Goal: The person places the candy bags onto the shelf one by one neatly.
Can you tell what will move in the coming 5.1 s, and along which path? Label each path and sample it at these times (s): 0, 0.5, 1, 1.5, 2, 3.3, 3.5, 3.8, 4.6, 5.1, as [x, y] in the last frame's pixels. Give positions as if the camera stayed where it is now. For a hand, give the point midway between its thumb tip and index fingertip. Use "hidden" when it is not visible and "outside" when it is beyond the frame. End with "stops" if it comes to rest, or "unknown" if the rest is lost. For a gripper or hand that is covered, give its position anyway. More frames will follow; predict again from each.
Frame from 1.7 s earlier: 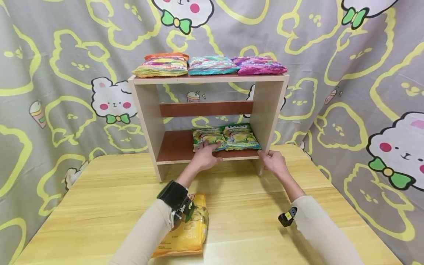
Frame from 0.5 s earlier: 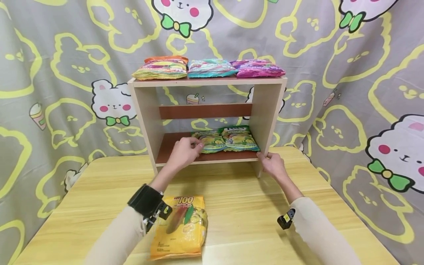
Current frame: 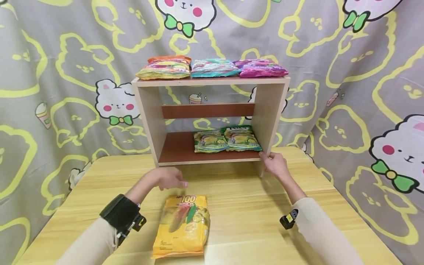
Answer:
yellow mango candy bag: [183, 225] [183, 225] [182, 221] [183, 207] [184, 207] [185, 203] [185, 202] [187, 199] [189, 195] [185, 192]
left hand: [185, 185] [177, 207] [178, 205] [183, 190] [178, 195] [177, 196] [178, 197] [180, 192] [187, 189] [185, 185]

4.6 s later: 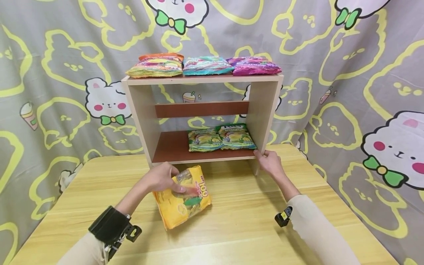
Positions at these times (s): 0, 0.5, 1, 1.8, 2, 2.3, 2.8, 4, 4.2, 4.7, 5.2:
yellow mango candy bag: [183, 196] [179, 193] [178, 175] [182, 130] [178, 128] [175, 134] [176, 134] [173, 136] stops
left hand: [181, 189] [179, 185] [176, 163] [170, 124] [168, 124] [166, 129] [168, 127] [178, 129] [178, 130] [189, 138] [187, 137]

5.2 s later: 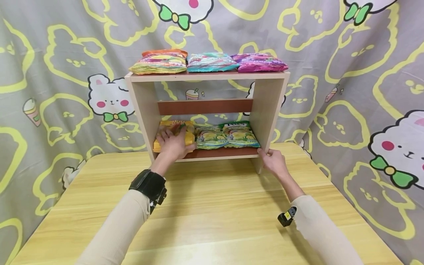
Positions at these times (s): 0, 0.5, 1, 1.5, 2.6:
left hand: [190, 135] [189, 136] [189, 137] [188, 137] [190, 145]

